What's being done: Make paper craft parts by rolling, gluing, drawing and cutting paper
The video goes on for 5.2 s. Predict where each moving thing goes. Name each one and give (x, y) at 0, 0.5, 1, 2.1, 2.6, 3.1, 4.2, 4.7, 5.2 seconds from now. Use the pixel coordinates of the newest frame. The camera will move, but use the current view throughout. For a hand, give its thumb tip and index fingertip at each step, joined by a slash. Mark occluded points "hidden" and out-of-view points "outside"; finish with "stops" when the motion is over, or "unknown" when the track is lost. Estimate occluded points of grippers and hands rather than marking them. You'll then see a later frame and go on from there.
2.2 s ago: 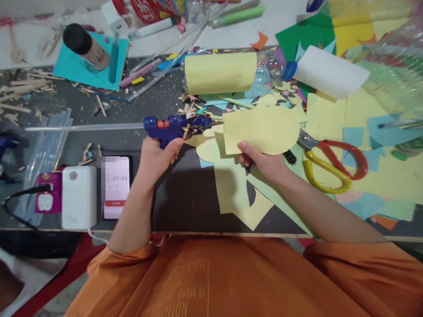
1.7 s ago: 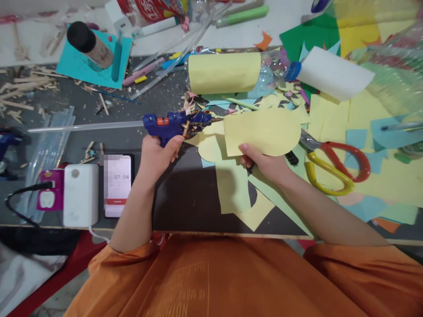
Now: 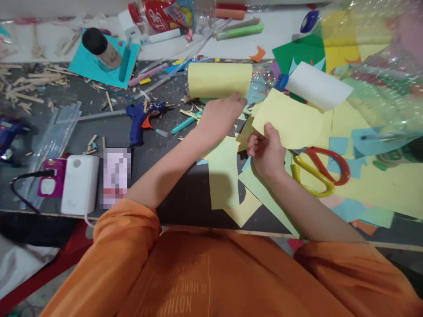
yellow paper cutout with rounded end: (288, 121) (278, 123) (255, 136) (249, 142) (246, 145) (245, 146) (250, 141) (229, 142) (213, 156)
thin light green rolled paper tube: (221, 101) (213, 96) (212, 137) (210, 141) (210, 142) (210, 142) (217, 136) (208, 126) (209, 135)
left hand: (230, 113)/(237, 117) (214, 112)/(209, 109) (215, 135)/(213, 129) (214, 134)/(214, 136) (216, 137)/(213, 137) (217, 137)/(211, 137) (224, 147)/(216, 148) (210, 137)/(206, 138) (208, 139)/(205, 139)
right hand: (267, 118)/(257, 140) (256, 123)/(246, 148) (233, 142)/(230, 166) (227, 147)/(230, 171) (225, 151)/(228, 169) (225, 152)/(227, 170) (225, 148)/(229, 172) (263, 142)/(240, 139) (223, 159)/(225, 158)

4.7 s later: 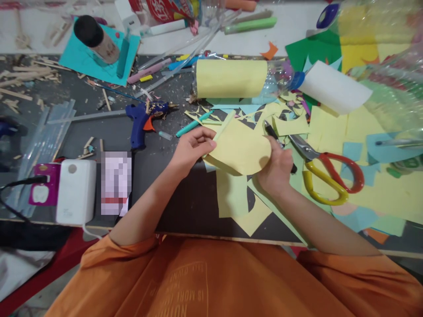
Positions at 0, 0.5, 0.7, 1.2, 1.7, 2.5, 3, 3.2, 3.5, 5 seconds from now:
yellow paper cutout with rounded end: (241, 148) (223, 163) (225, 175) (230, 170) (228, 171) (230, 176) (230, 174) (230, 173) (229, 172) (223, 177)
thin light green rolled paper tube: (220, 131) (221, 141) (230, 157) (235, 151) (234, 152) (233, 156) (235, 154) (234, 153) (233, 151) (225, 156)
left hand: (222, 143)/(215, 143) (218, 144)/(214, 144) (231, 160)/(226, 158) (234, 154)/(227, 151) (233, 158)/(225, 142) (231, 160)/(229, 150) (233, 157)/(224, 155) (233, 156)/(224, 154) (232, 154)/(222, 153) (224, 161)/(225, 157)
right hand: (283, 151)/(251, 143) (236, 167)/(235, 164) (237, 163)/(237, 156) (237, 155)/(241, 155) (240, 156)/(243, 159) (234, 157)/(237, 159) (236, 156)/(240, 156) (237, 156)/(239, 155) (237, 154)/(243, 154) (239, 160)/(243, 158)

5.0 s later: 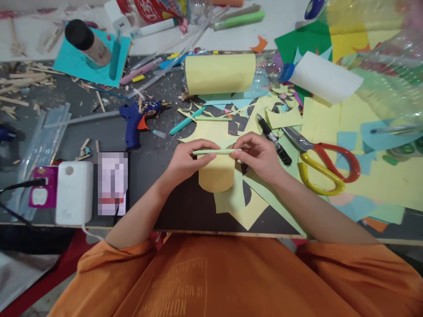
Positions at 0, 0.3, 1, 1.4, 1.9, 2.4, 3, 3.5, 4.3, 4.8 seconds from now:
yellow paper cutout with rounded end: (217, 172) (216, 173) (222, 177) (212, 178) (212, 174) (203, 152) (215, 176) (225, 171) (224, 166) (229, 172)
thin light green rolled paper tube: (217, 151) (217, 153) (223, 158) (214, 154) (212, 152) (195, 131) (220, 155) (223, 148) (221, 143) (222, 153)
left hand: (217, 156)/(218, 152) (216, 156)/(216, 154) (225, 162)/(214, 161) (217, 155)/(207, 155) (218, 153)/(199, 151) (197, 133)/(182, 138) (217, 157)/(210, 156) (215, 151)/(213, 150) (213, 147)/(210, 147) (219, 159)/(227, 150)
right hand: (231, 154)/(236, 152) (243, 136)/(243, 144) (228, 160)/(229, 141) (227, 156)/(232, 137) (229, 149)/(235, 136) (244, 134)/(244, 148) (223, 160)/(221, 151) (228, 152)/(227, 146) (240, 145)/(239, 133) (224, 159)/(224, 158)

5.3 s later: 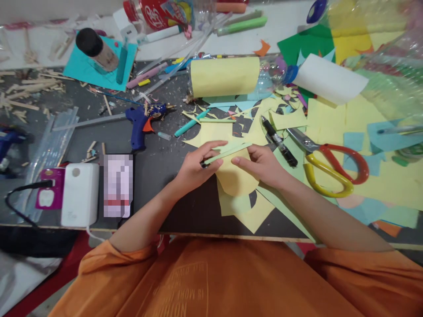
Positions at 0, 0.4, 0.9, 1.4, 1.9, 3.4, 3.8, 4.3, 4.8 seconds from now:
yellow paper cutout with rounded end: (235, 173) (225, 158) (207, 158) (206, 162) (198, 163) (191, 160) stops
thin light green rolled paper tube: (226, 154) (208, 139) (200, 137) (200, 136) (199, 137) hidden hidden (188, 141) (188, 141)
light green rectangular paper sheet: (234, 202) (234, 202) (234, 202) (234, 202) (234, 202) (209, 153) (207, 150) (216, 168) (213, 155)
left hand: (227, 161)/(229, 146) (208, 140)/(209, 137) (197, 140)/(200, 137) (209, 149)/(215, 142) (196, 142)/(205, 135) (197, 131)/(193, 141) (199, 128)/(195, 140) (216, 144)/(209, 144) (200, 133)/(196, 131)
right hand: (230, 160)/(227, 158) (240, 148)/(243, 150) (252, 134)/(255, 143) (264, 130)/(264, 153) (226, 162)/(228, 129) (253, 136)/(253, 146) (251, 138)/(255, 154) (255, 138)/(262, 165) (237, 162)/(222, 164)

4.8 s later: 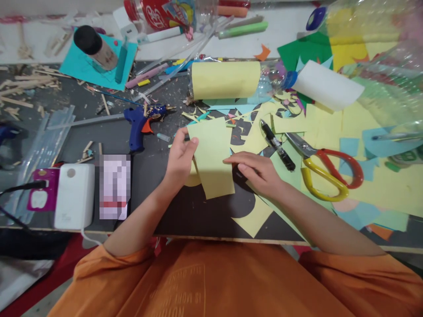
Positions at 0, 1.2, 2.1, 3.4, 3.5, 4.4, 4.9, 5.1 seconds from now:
light green rectangular paper sheet: (213, 158) (217, 160) (220, 161) (223, 161) stops
left hand: (201, 136)/(196, 133) (203, 158)/(193, 145) (201, 164)/(200, 172) (228, 190)/(228, 166) stops
right hand: (237, 165)/(222, 167) (235, 174)/(221, 171) (244, 167)/(241, 171) (241, 156)/(246, 164) (240, 155)/(246, 164) stops

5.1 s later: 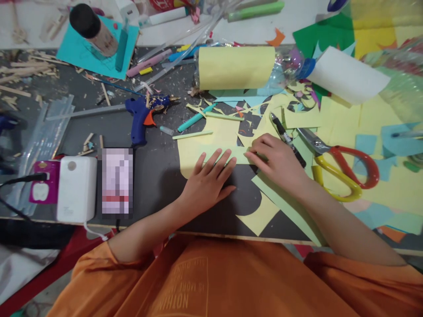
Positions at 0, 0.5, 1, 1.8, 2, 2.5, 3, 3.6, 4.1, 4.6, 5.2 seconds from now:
light green rectangular paper sheet: (229, 156) (231, 156) (232, 156) (232, 156) (232, 155) (232, 155) (231, 152) (229, 152) (228, 154) (225, 162) (228, 140)
left hand: (233, 185)/(235, 160) (232, 187)/(236, 160) (235, 189)/(236, 162) (208, 183)/(210, 164) (204, 183)/(208, 164) (203, 182)/(203, 165) (225, 177)/(224, 166) (225, 187)/(225, 164) (198, 185)/(202, 165) (196, 189)/(199, 168) (231, 138)/(231, 136)
right hand: (246, 152)/(249, 160) (250, 155)/(251, 156) (250, 177)/(237, 166) (253, 183)/(252, 168) (259, 182)/(258, 167) (259, 183)/(258, 169) (245, 169)/(245, 170) (243, 175)/(238, 165) (262, 176)/(258, 168) (246, 164)/(252, 167) (245, 148)/(244, 157)

